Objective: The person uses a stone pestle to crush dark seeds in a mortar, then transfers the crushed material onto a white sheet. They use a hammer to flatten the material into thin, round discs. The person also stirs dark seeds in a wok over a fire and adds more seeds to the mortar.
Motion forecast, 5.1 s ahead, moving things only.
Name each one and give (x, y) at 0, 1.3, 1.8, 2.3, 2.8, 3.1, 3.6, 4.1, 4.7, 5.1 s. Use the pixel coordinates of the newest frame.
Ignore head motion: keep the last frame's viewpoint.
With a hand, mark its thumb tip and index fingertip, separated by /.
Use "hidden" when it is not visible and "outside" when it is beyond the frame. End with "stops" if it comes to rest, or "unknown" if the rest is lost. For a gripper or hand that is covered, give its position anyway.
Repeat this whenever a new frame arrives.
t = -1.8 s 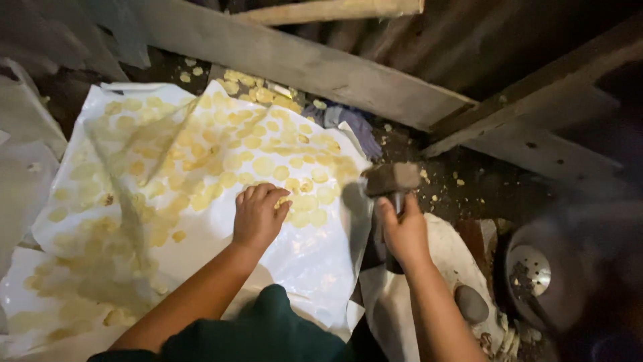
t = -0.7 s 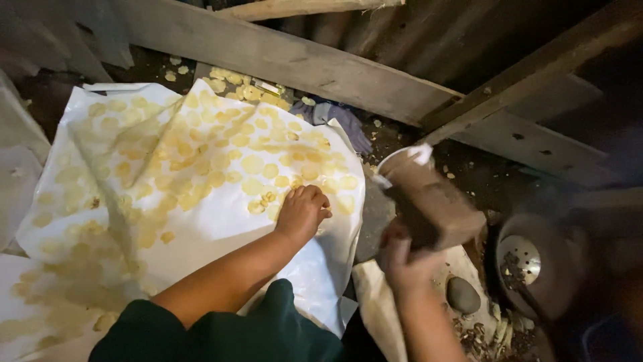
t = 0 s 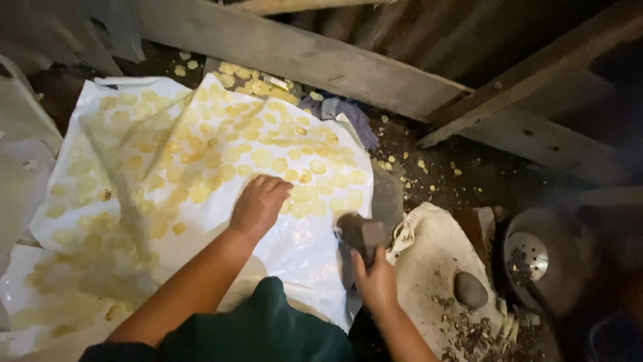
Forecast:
dark short-handled hammer: (364, 243) (364, 228) (372, 221) (372, 218) (345, 240) (348, 224) (397, 246) (326, 241) (337, 232) (371, 229)
left hand: (286, 194)/(291, 186) (290, 194)/(288, 185) (283, 197)/(281, 191) (330, 224)/(331, 221) (283, 199)/(287, 189) (275, 198)/(279, 192) (316, 228)/(326, 214) (274, 205)/(274, 194) (270, 205)/(272, 199) (293, 234)/(292, 228)
right hand: (355, 252)/(367, 254) (354, 244)/(370, 244) (360, 228)/(374, 229) (361, 229)/(377, 231) (334, 252)/(353, 248) (341, 240)/(357, 233) (382, 259)/(371, 255) (321, 259)/(341, 246) (327, 245)/(345, 250) (349, 248)/(358, 254)

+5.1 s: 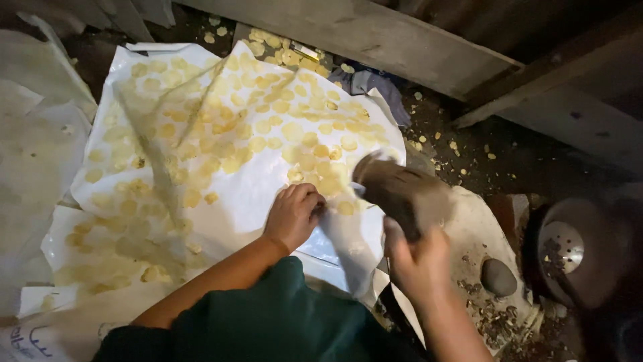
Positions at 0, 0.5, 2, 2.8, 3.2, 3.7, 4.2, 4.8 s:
dark short-handled hammer: (407, 206) (340, 218) (389, 204) stops
left hand: (321, 208)/(321, 202) (300, 188)/(296, 161) (310, 209)/(313, 169) (432, 280)/(451, 263) (442, 291)/(468, 276) (445, 290)/(462, 271) outside/(539, 336) outside
right hand: (383, 224)/(391, 231) (333, 230)/(353, 226) (533, 288)/(530, 282) (456, 304)/(456, 302) outside outside outside outside/(482, 353)

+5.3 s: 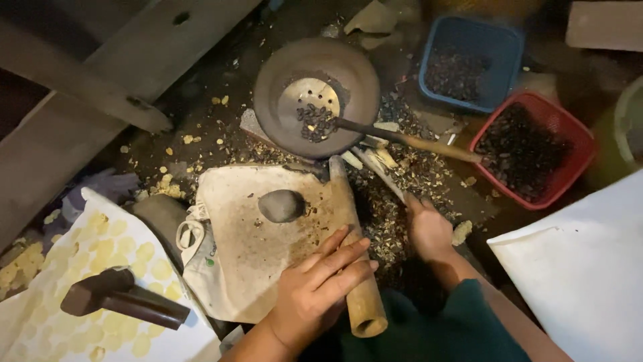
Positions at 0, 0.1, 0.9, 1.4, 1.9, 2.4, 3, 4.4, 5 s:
bamboo blow tube: (354, 248) (353, 249) (356, 250) (355, 246) (353, 240) (352, 240) (354, 241) (356, 250) (396, 270)
long thin stick: (427, 216) (428, 214) (449, 209) (464, 217) (480, 245) (461, 260) hidden (481, 225) (481, 225)
left hand: (357, 278)/(371, 264) (356, 278)/(372, 264) (354, 283)/(378, 270) (351, 276)/(378, 261) (350, 265)/(375, 251) (349, 265)/(371, 251) (352, 262)/(373, 251) (342, 282)/(364, 271) (268, 245)/(253, 222)
right hand: (412, 210)/(406, 195) (413, 205)/(406, 191) (426, 205)/(414, 187) (406, 182)/(402, 171) (405, 184)/(407, 172) (395, 207)/(387, 194) (396, 201)/(400, 196) (378, 194)/(366, 209) (401, 244)/(399, 214)

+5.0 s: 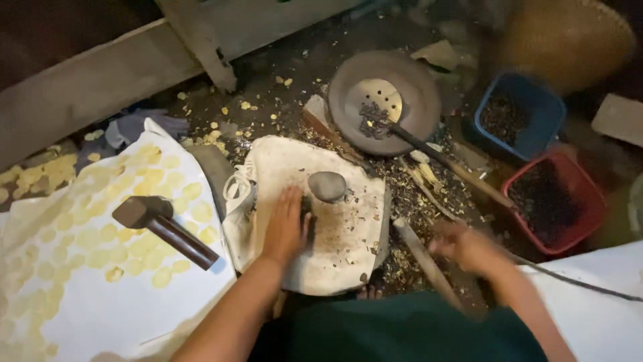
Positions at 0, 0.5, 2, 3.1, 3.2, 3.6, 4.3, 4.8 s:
long-handled perforated metal ladle: (374, 104) (371, 104) (391, 102) (390, 73) (382, 87) (372, 94) (307, 185) (450, 84)
batch of dark seeds: (374, 120) (371, 119) (390, 108) (393, 76) (382, 89) (373, 101) (309, 213) (309, 217)
left hand: (311, 215)/(303, 191) (340, 262)/(344, 234) (313, 238)/(304, 208) (309, 235)/(303, 207) (309, 235)/(302, 207) (311, 235)/(300, 205) (319, 232)/(275, 196) (319, 234)/(281, 196)
right hand: (437, 244)/(438, 219) (452, 177)/(445, 167) (451, 187)/(452, 177) (468, 184)/(458, 163) (459, 182)/(449, 163) (450, 191)/(440, 170) (431, 279)/(413, 236) (509, 235)/(516, 205)

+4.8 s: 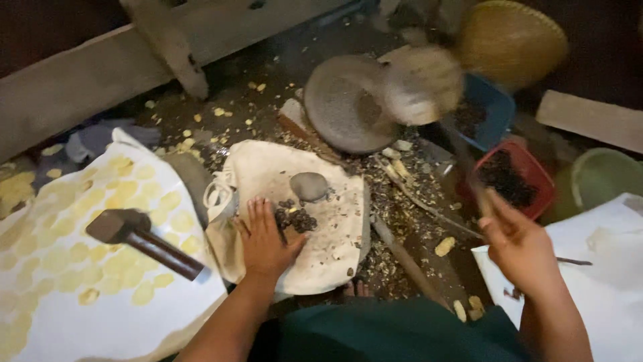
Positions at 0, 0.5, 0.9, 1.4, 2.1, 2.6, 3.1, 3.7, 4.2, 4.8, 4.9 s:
long-handled perforated metal ladle: (422, 85) (578, 178) (528, 190) (524, 195) (527, 194) (528, 184) (522, 162) (389, 83) (364, 88) stops
batch of dark seeds: hidden hidden hidden hidden (513, 184) (523, 176) (516, 160) (351, 107) (349, 97) (338, 117) (338, 117)
right hand: (483, 219)/(487, 192) (550, 270)/(560, 251) (512, 266)/(521, 256) (508, 259)/(506, 257) (514, 261)/(509, 257) (513, 256)/(508, 248) (514, 252)/(512, 242) (419, 175)/(419, 152) (404, 180)/(404, 162) (405, 183)/(405, 164) (392, 181)/(386, 159)

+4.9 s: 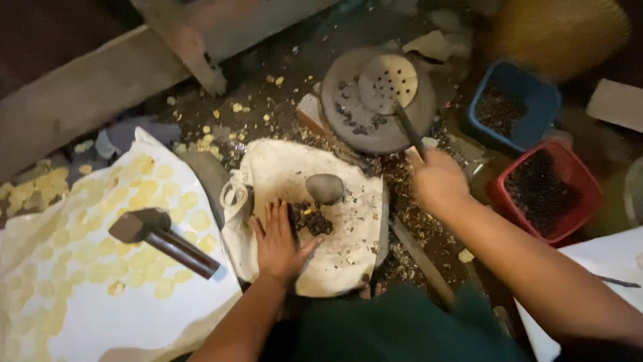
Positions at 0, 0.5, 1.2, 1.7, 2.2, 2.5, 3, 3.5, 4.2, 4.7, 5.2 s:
round grey stone: (325, 188) (341, 188) (340, 220) (356, 212) (337, 203) (357, 203) (342, 202) (337, 199) (334, 193) (331, 199) (322, 188)
left hand: (323, 241)/(283, 203) (325, 235)/(326, 218) (323, 221)/(320, 208) (333, 215)/(330, 204) (317, 213)/(314, 203) (333, 217)/(330, 207) (316, 212)/(313, 204) (317, 212)/(310, 198) (313, 209)/(307, 199) (317, 215)/(310, 198) (312, 219)/(307, 204)
right hand: (409, 183)/(404, 159) (343, 189)/(342, 174) (339, 229)/(336, 206) (346, 220)/(354, 202) (337, 217)/(334, 192) (350, 214)/(353, 191) (333, 210)/(337, 190) (332, 214)/(332, 191) (331, 207)/(333, 187) (331, 212)/(333, 194) (324, 204)/(316, 183)

